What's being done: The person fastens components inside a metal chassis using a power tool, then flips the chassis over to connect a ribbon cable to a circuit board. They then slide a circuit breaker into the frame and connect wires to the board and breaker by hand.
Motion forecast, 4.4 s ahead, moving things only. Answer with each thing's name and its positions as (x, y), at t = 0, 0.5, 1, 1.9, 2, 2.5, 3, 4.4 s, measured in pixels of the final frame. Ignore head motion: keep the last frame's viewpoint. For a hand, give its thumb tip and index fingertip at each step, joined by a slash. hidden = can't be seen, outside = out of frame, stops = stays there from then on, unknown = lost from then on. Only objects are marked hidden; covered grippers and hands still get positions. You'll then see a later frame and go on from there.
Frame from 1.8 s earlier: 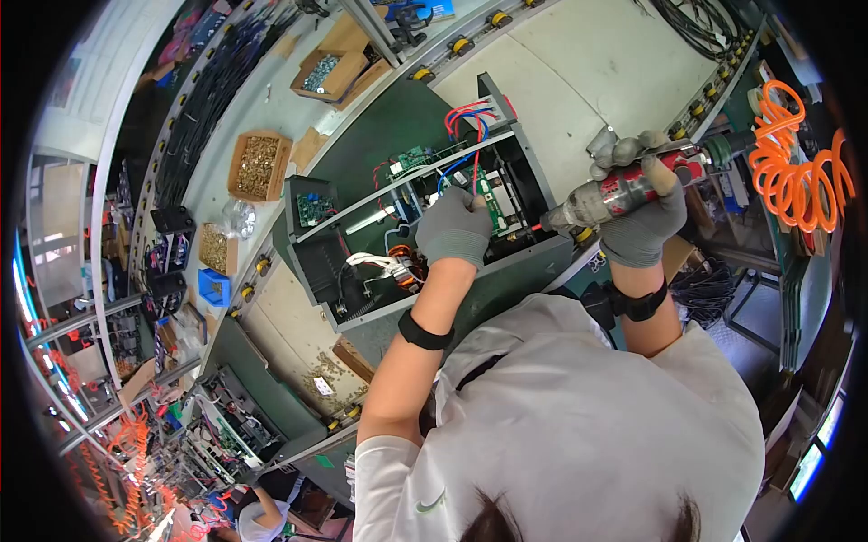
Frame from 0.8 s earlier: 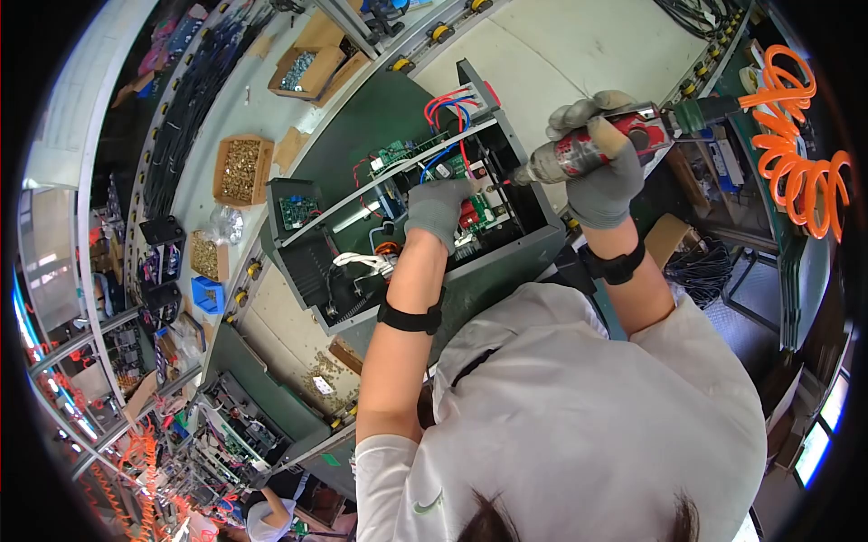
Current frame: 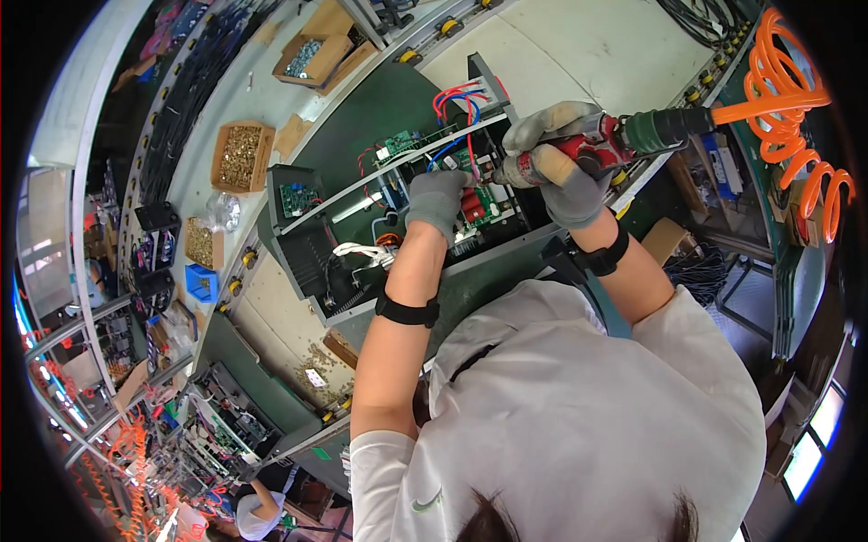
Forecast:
red pneumatic screwdriver: (586, 149) (566, 149) (548, 155) (568, 147) (591, 150) (580, 186) (563, 201) (521, 105)
left hand: (469, 176)/(466, 187) (466, 179)/(470, 184) (473, 160)/(434, 155) (403, 236)/(414, 222) (395, 284)/(405, 269) (411, 332)/(417, 322) (310, 309)/(312, 300) (293, 243)/(289, 242)
right hand: (536, 154)/(539, 132) (513, 162)/(518, 140) (491, 181)/(491, 153) (515, 168)/(511, 124) (547, 171)/(544, 124) (556, 208)/(560, 191) (541, 222)/(563, 213) (508, 137)/(524, 113)

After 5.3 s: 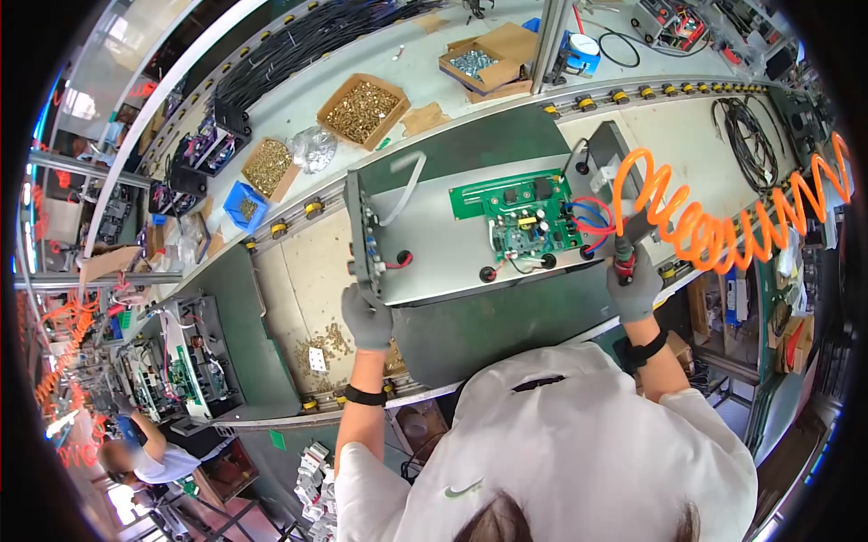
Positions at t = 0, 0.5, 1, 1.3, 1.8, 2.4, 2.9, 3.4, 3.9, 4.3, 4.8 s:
red pneumatic screwdriver: (624, 262) (655, 314) (681, 331) (652, 327) (638, 332) stops
gray ribbon cable: (410, 187) (410, 187) (410, 187) (410, 187) (410, 187) (425, 199) (456, 208) (475, 220) (485, 207) (476, 224) (474, 238)
left hand: (376, 295)/(377, 290) (407, 308)/(391, 297) (390, 303)/(375, 286) (391, 304)/(383, 287) (392, 306)/(382, 291) (403, 310)/(390, 295) (402, 314)/(377, 280) (401, 316)/(376, 278) (402, 318)/(375, 279) (403, 316)/(377, 279) (489, 343)/(472, 331)
right hand: (614, 263)/(635, 241) (635, 309)/(644, 305) (665, 327)/(674, 319) (637, 328)/(647, 317) (623, 330)/(636, 323) (438, 202)/(416, 185) (510, 206)/(508, 196) (520, 272)/(506, 268) (518, 253)/(509, 255) (508, 268)/(500, 266) (504, 302)/(503, 302)

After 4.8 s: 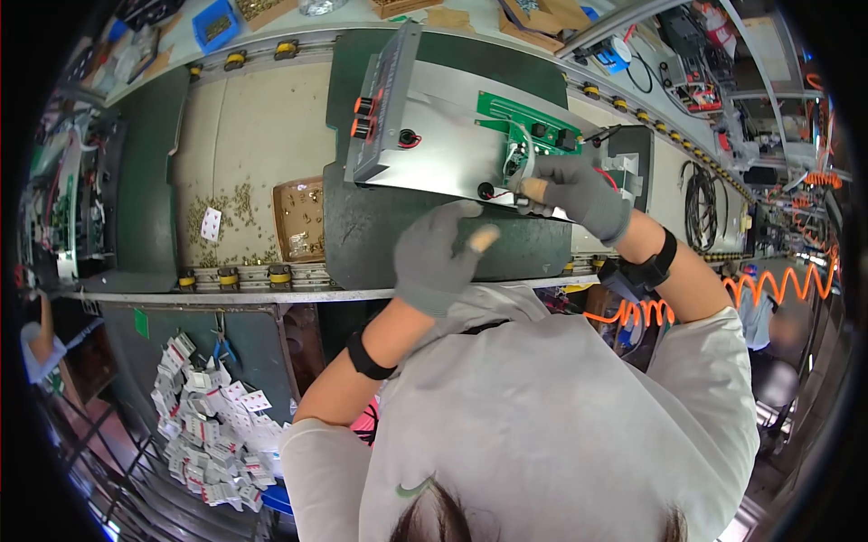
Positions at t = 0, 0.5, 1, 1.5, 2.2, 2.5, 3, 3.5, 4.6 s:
metal chassis with circuit boards: (475, 138) (475, 138) (475, 138) (475, 138) (475, 138) (475, 138) (475, 138) (679, 187) hidden
dark green pallet board: (393, 224) (393, 224) (393, 224) (393, 224) (393, 224) (393, 224) (477, 242) (657, 221) hidden
gray ribbon cable: (495, 119) (468, 129) (457, 147) (437, 109) (412, 108) (413, 114) (458, 127) hidden hidden
left hand: (483, 229)/(469, 207) (516, 227)/(500, 216) (564, 239)/(541, 214) (529, 166)/(514, 162) (487, 165)/(487, 165) (482, 167)/(472, 166) (535, 176)/(527, 170) (656, 269)/(661, 242) (321, 247)/(321, 238)
right hand: (521, 187)/(510, 190) (546, 207)/(539, 190) (557, 255)/(547, 237) (581, 224)/(584, 209) (590, 239)/(590, 228) (545, 254)/(540, 242) (503, 286)/(522, 258) (590, 266)/(603, 264) (456, 272)/(459, 263)

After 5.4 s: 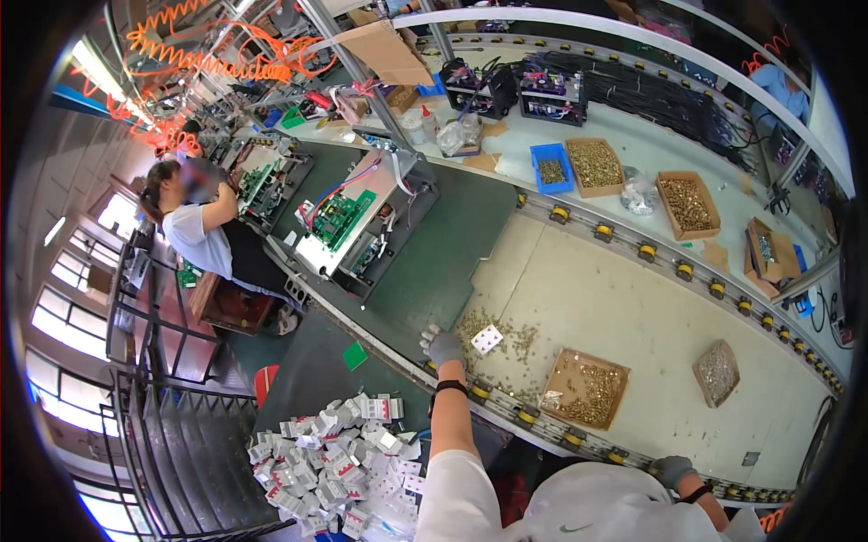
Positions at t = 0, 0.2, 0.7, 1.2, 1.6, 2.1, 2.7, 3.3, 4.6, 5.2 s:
metal chassis with circuit boards: (364, 220) (364, 220) (425, 247) (606, 328) (753, 393) stops
dark green pallet board: (431, 257) (431, 259) (502, 296) (643, 367) (711, 407) (711, 345) stops
gray ribbon cable: hidden hidden (487, 208) (487, 208) (487, 208) (794, 339) hidden hidden hidden hidden
red and blue wires: (346, 183) (346, 183) (346, 183) (346, 183) (346, 183) (346, 183) (766, 384) (746, 382) stops
white circuit breaker: (306, 213) (306, 213) (306, 213) (306, 213) (306, 213) (718, 414) (711, 416) stops
left hand: (445, 335)/(431, 324) (448, 339)/(433, 328) (550, 395)/(523, 377) (647, 480)/(649, 465) (571, 462)/(566, 453) (706, 422)/(710, 411) (754, 425)/(753, 407) (753, 430)/(756, 419) stops
right hand: (651, 473)/(654, 471) (652, 464)/(654, 461) (647, 463)/(648, 455) (653, 475)/(655, 458) (712, 449)/(716, 439) (794, 357)/(789, 354) (777, 314)/(769, 323) (764, 320)/(762, 328) (778, 308)/(782, 293) (780, 316)/(785, 302)

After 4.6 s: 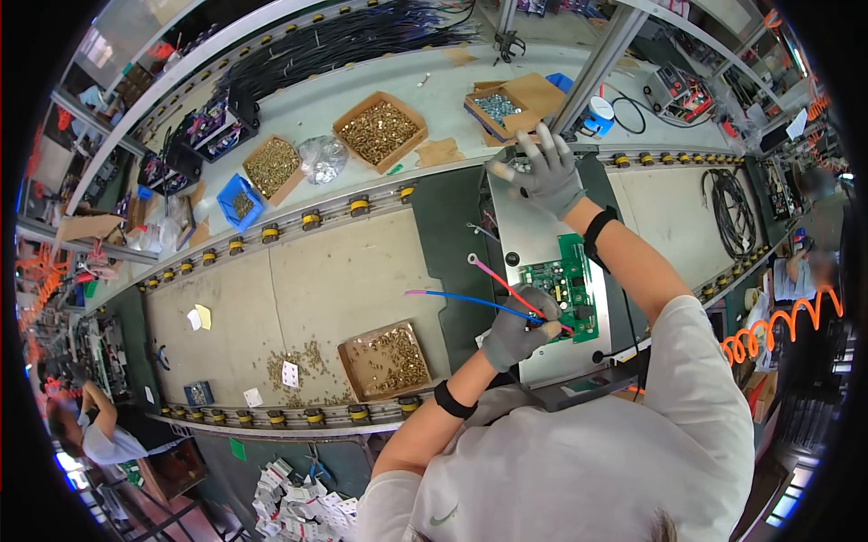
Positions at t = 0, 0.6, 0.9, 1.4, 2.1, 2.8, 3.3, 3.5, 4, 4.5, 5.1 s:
gray ribbon cable: hidden hidden (566, 183) (579, 193) (586, 232) (570, 236) (568, 235) (570, 234) (575, 223) (548, 220) (562, 214)
left hand: (554, 326)/(547, 321) (556, 327)/(549, 324) (555, 326)/(548, 320) (549, 331)/(544, 326) (551, 333)/(545, 327) (573, 315)/(563, 302) (569, 310)/(552, 301) (575, 316)/(554, 307) (561, 309)/(542, 305) stops
right hand: (515, 175)/(499, 162) (522, 183)/(511, 168) (569, 200)/(585, 181) (600, 218)/(608, 219) (600, 300)/(580, 298) (578, 289)/(563, 293) (575, 303)/(557, 297) (577, 308)/(566, 304) (549, 263)/(552, 257) (542, 262)/(544, 252) (606, 278)/(607, 264)

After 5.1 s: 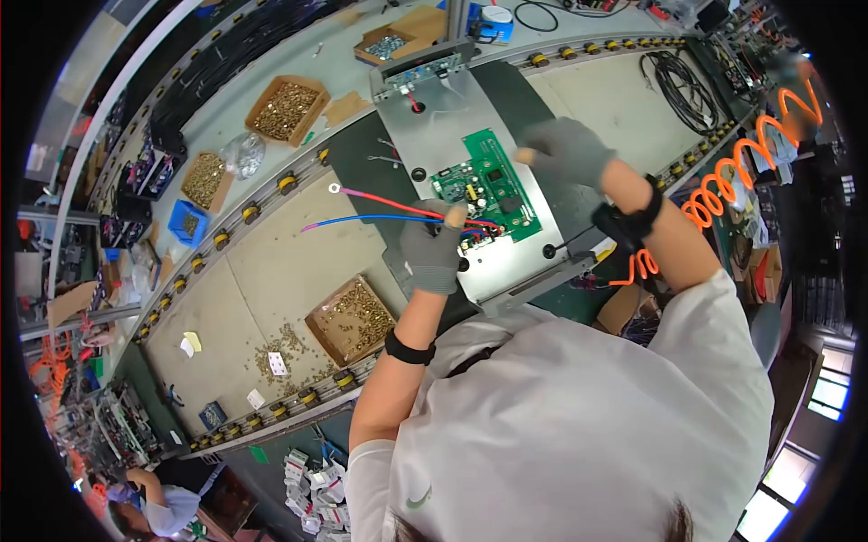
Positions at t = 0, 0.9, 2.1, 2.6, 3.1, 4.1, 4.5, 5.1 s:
red and blue wires: (389, 211) (447, 170) stops
white circuit breaker: (416, 265) (416, 265) hidden (435, 254) (435, 269) (532, 223) (518, 260) (519, 258)
black wire: (575, 238) (535, 208) (550, 241) (564, 238) hidden hidden (582, 234) (582, 234)
left hand: (463, 206)/(449, 209) (523, 208)/(521, 193) (442, 245)/(433, 236) (406, 252)/(415, 243) (391, 313)/(419, 252) (524, 252)/(509, 189) (503, 279)/(520, 235) (510, 270)/(528, 238)
right hand: (513, 158)/(515, 146) (551, 222)/(535, 223) (540, 223)/(542, 219) (532, 220)/(541, 217) (501, 295)/(485, 230) (585, 241)/(596, 208) (597, 253)/(580, 239) (598, 251)/(569, 245)

